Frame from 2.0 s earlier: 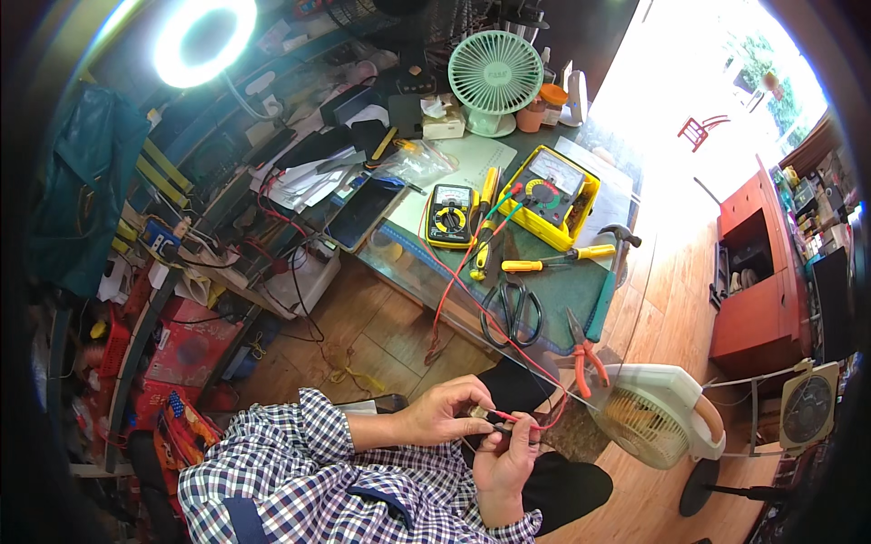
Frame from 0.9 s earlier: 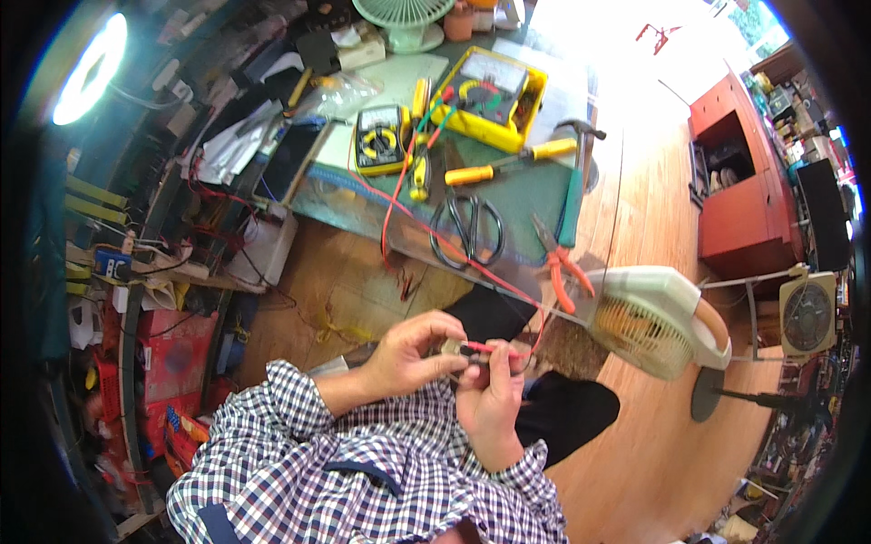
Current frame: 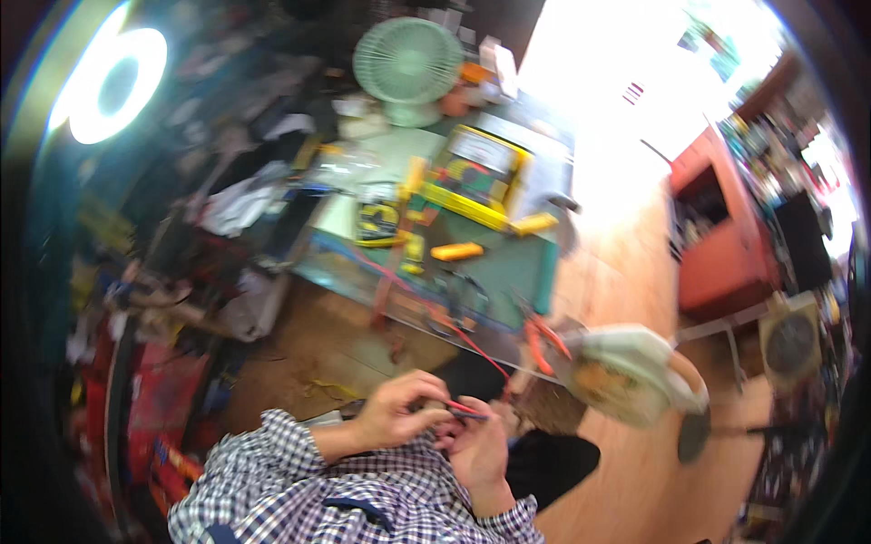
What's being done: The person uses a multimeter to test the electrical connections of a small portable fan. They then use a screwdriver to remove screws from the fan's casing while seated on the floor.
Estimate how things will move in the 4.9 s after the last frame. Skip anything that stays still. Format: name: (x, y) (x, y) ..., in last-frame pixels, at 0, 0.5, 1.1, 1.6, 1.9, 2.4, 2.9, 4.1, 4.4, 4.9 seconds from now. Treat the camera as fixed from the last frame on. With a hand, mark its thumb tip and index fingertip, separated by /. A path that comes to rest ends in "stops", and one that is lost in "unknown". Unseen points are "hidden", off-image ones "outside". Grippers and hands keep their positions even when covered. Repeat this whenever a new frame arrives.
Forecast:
red and black multimeter probes: (467, 411) (454, 415) (454, 418) (453, 421) (447, 420) (453, 421) (461, 418) (466, 415) stops
left hand: (445, 417)/(443, 400) (434, 420)/(430, 404) (433, 425)/(429, 406) (432, 425)/(428, 407) (429, 425)/(425, 407) (433, 427)/(429, 408) (448, 428)/(445, 411) (455, 424)/(453, 407) stops
right hand: (493, 414)/(465, 403) (699, 378)/(695, 376) (686, 365)/(682, 365) (683, 374)/(691, 346) (688, 395)/(701, 381) (645, 432)/(653, 421) (654, 433)/(661, 427) stops

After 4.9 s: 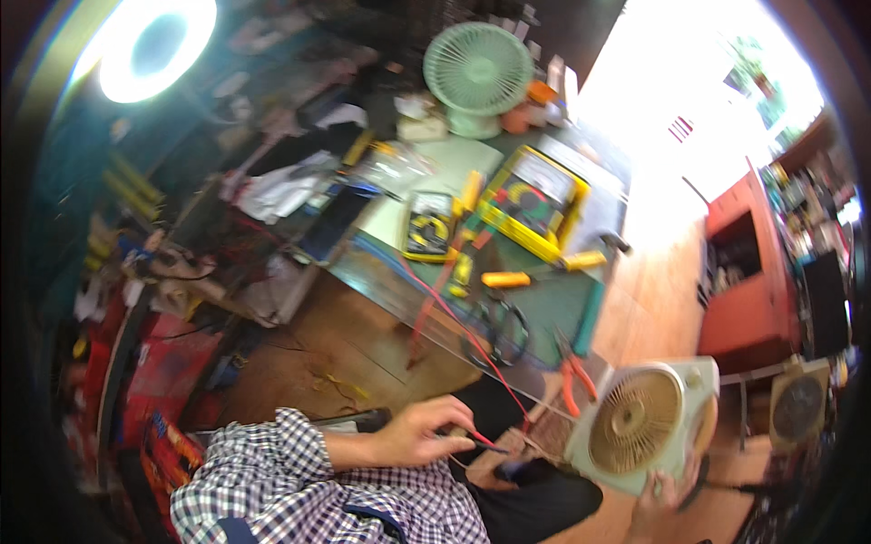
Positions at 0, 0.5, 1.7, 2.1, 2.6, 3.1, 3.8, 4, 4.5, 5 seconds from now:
pale green box fan with tan grille: (644, 423) (643, 415) (629, 414) stops
red and black multimeter probes: (486, 443) (469, 438) (484, 443) (485, 441) (485, 440) (484, 439) (484, 445) (487, 452) (475, 447) (482, 443)
left hand: (471, 447)/(471, 430) (450, 442)/(450, 424) (470, 450)/(471, 432) (471, 449)/(473, 430) unknown
right hand: (657, 472)/(662, 471) (679, 446)/(688, 447) (676, 444)/(692, 434) (652, 478)/(658, 471) (653, 475)/(654, 470) (649, 478)/(653, 475) (606, 484)/(621, 482) (498, 481)/(516, 464) (464, 457)/(483, 440) (498, 447)/(487, 434)

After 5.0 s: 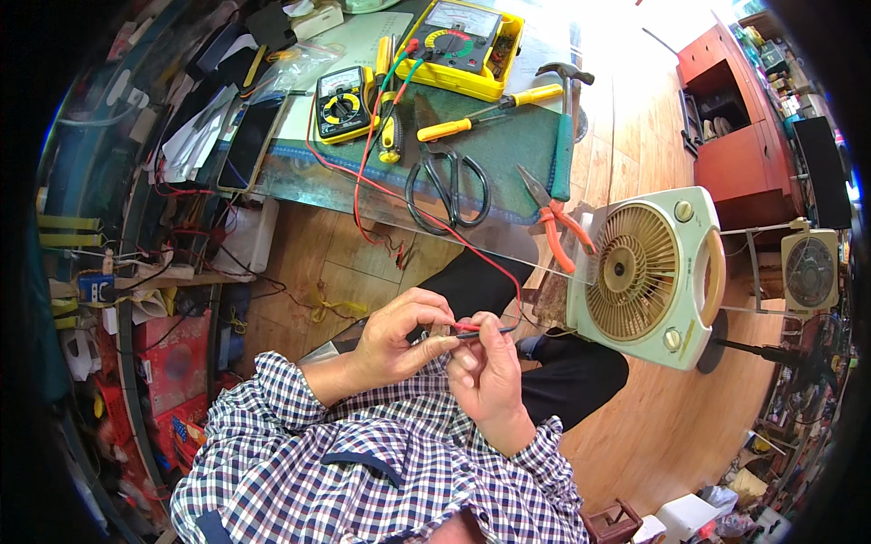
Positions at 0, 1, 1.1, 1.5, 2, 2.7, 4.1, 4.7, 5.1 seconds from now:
pale green box fan with tan grille: (645, 275) (645, 275) (645, 275) (645, 275) (645, 275) (645, 275) (644, 288) (617, 284) (619, 303)
red and black multimeter probes: (476, 329) (489, 331) (489, 331) (493, 326) (498, 326) (367, 292) hidden hidden hidden
beige fan power plug: (438, 332) (436, 331) (437, 330) (438, 332) (400, 318) (346, 294) hidden hidden hidden
left hand: (455, 346)/(449, 319) (457, 345)/(457, 324) (457, 341)/(456, 324) (459, 334)/(456, 319) (424, 293)/(427, 286) (371, 309)/(370, 296) (661, 305)/(669, 252) (651, 320)/(667, 287) (621, 312)/(636, 282)
right hand: (495, 331)/(480, 318) (496, 320)/(487, 318) (494, 319)/(488, 318) (496, 315)/(488, 315) (508, 308)/(505, 309) (411, 297)/(416, 293) (602, 322)/(641, 333) (599, 351)/(599, 345) (613, 367)/(611, 349)

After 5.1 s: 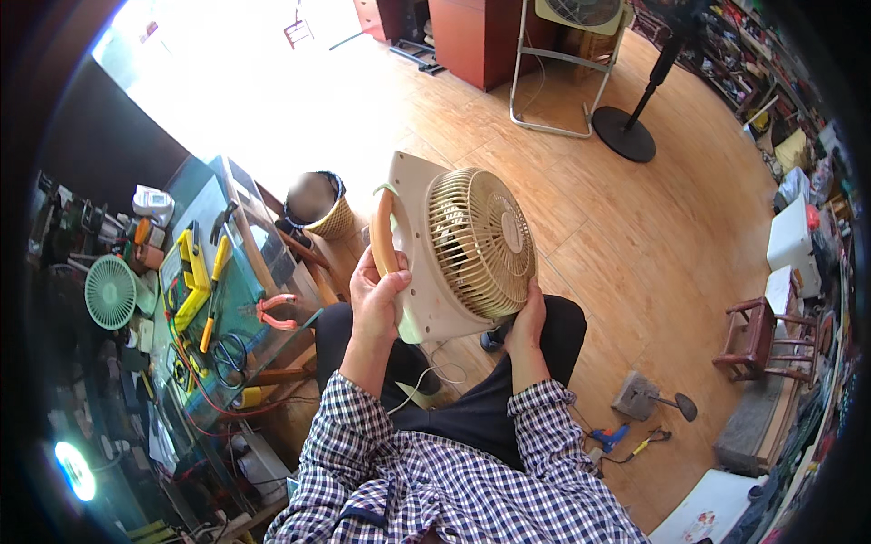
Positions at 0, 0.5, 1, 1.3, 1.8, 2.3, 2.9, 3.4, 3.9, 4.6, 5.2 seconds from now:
pale green box fan with tan grille: (456, 249) (445, 266) (442, 266) stops
yellow and black screwdriver: (194, 363) (194, 363) (194, 363) (194, 363) (194, 363) (194, 363) (194, 363) (194, 363) (202, 353) (181, 380) (238, 430)
left hand: (407, 276)/(397, 242) (395, 319)/(392, 301) (413, 322)/(418, 315) (409, 319)/(419, 312) (412, 322)/(423, 317) (422, 317)/(424, 313) (429, 316)/(427, 320) (377, 342)/(384, 337) (222, 356)/(208, 355) (194, 383)/(180, 386) (282, 448)/(236, 443)
right hand: (532, 280)/(518, 271) (510, 266)/(515, 249) (512, 247)/(522, 226) (509, 248)/(520, 225) (509, 247)/(522, 224) (521, 241)/(538, 220) (514, 231)/(534, 213) (509, 233)/(535, 217) (512, 231)/(533, 216) (515, 235)/(534, 221) (492, 261)/(508, 231)

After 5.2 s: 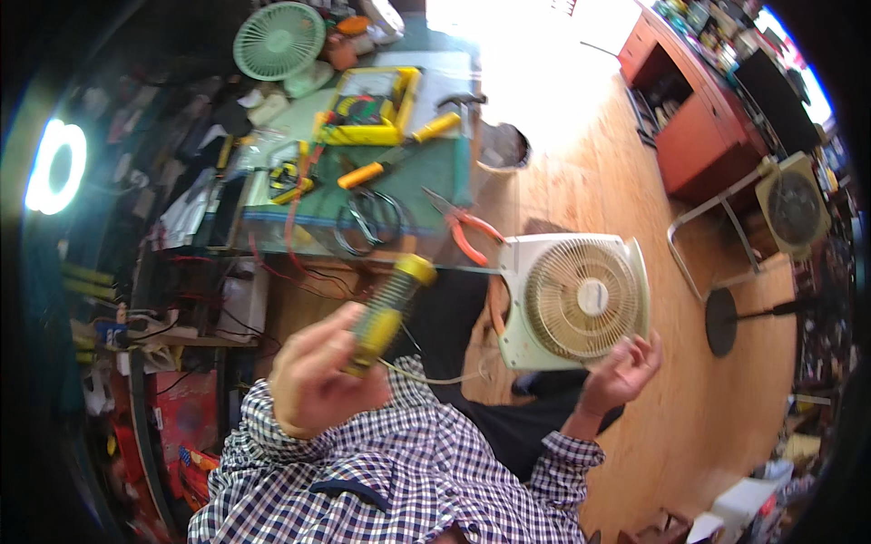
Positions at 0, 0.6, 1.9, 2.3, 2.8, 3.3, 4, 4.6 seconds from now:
yellow and black screwdriver: (380, 326) (600, 414) (531, 346) (526, 346) stops
left hand: (384, 365)/(348, 330) (527, 362)/(521, 343) (494, 320)/(509, 332) (495, 323)/(509, 333) (496, 324)/(508, 333) (500, 322)/(509, 335) stops
right hand: (623, 346)/(649, 337) (592, 422)/(624, 409) (529, 357)/(548, 339) (529, 361)/(538, 342) (518, 357)/(523, 342) (520, 358)/(530, 344) (525, 360)/(541, 347) (526, 359)/(535, 337)

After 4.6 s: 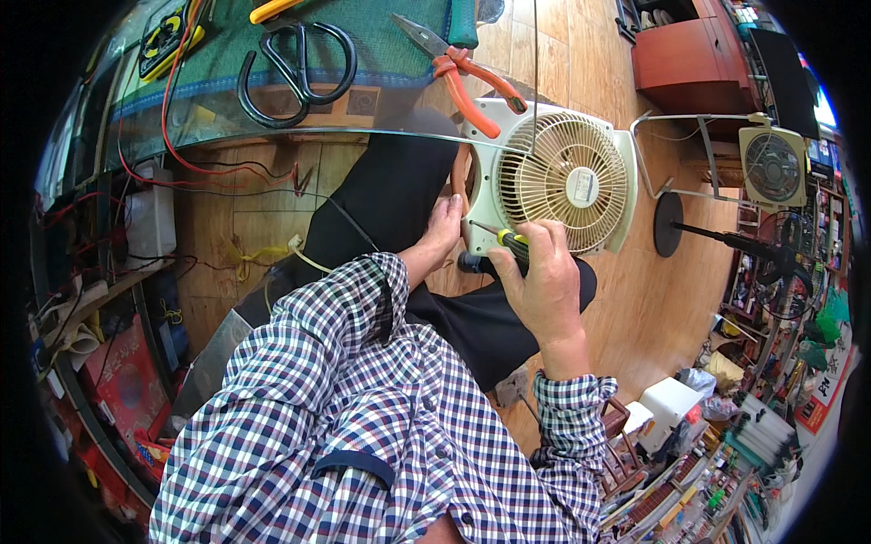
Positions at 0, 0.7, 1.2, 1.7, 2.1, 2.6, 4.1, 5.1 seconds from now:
yellow and black screwdriver: (508, 239) (507, 244) (507, 242) (506, 247) (507, 245) (509, 246) (522, 252) (506, 250)
right hand: (505, 253)/(519, 227) (509, 249)/(522, 234) (512, 251)/(527, 231) (505, 256)/(522, 237) (510, 255)/(522, 237) (503, 253)/(528, 230) (523, 262)/(543, 244) (500, 261)/(518, 239)

